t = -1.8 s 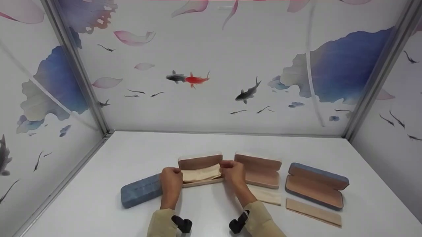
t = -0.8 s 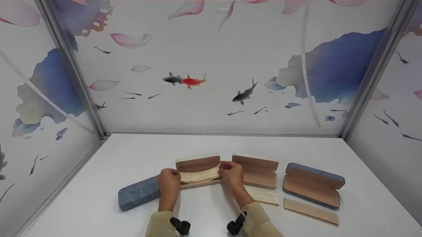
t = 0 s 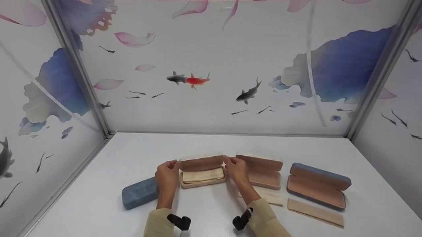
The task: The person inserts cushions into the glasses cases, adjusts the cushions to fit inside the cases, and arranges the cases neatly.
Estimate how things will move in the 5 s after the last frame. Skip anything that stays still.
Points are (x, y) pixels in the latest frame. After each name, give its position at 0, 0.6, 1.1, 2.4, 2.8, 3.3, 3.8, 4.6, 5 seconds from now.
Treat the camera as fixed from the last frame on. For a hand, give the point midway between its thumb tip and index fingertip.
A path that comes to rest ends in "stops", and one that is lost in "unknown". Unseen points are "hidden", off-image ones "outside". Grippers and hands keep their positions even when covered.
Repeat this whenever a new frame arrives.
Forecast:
left hand: (181, 162) (186, 161) (190, 164) (189, 164) (189, 164) (187, 164) (187, 166) (187, 168) (189, 171)

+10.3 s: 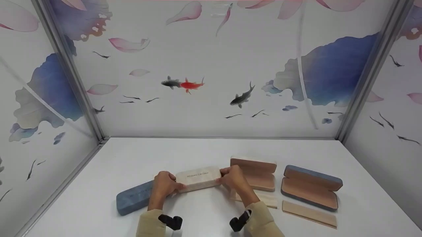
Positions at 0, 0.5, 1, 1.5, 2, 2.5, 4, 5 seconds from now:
left hand: (184, 184) (184, 183) (182, 171) (187, 159) (208, 160) (224, 160) (235, 183) (238, 194)
right hand: (220, 175) (220, 175) (221, 166) (223, 159) (238, 162) (259, 165) (276, 193) (274, 200)

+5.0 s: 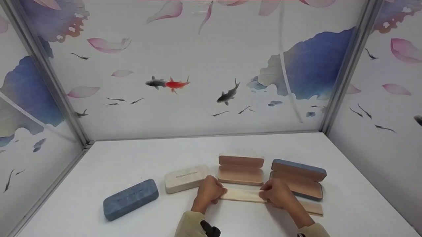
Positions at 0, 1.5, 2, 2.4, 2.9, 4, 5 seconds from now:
cream folded cushion cloth: (243, 195) (240, 184) (242, 178) (241, 172) stops
left hand: (227, 190) (224, 177) (226, 172) (226, 167) (226, 167) stops
right hand: (263, 193) (261, 181) (261, 176) (260, 168) stops

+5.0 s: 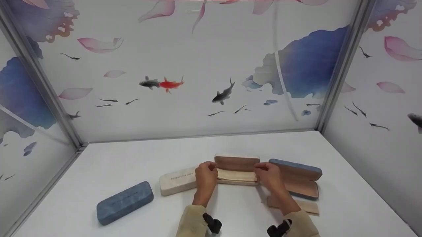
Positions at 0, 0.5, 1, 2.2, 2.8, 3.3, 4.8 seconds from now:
left hand: (218, 167) (219, 159) (224, 158) (221, 156) (221, 159) (222, 162) (222, 168)

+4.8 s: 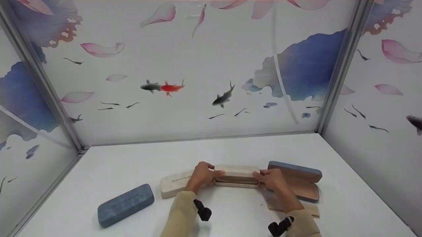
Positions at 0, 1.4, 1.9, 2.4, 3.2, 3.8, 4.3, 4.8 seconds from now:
left hand: (222, 171) (222, 174) (222, 175) (222, 175) (225, 165) (240, 163) (253, 174) (266, 185)
right hand: (258, 173) (258, 175) (257, 177) (257, 177) (260, 167) (280, 171) (300, 185) (313, 194)

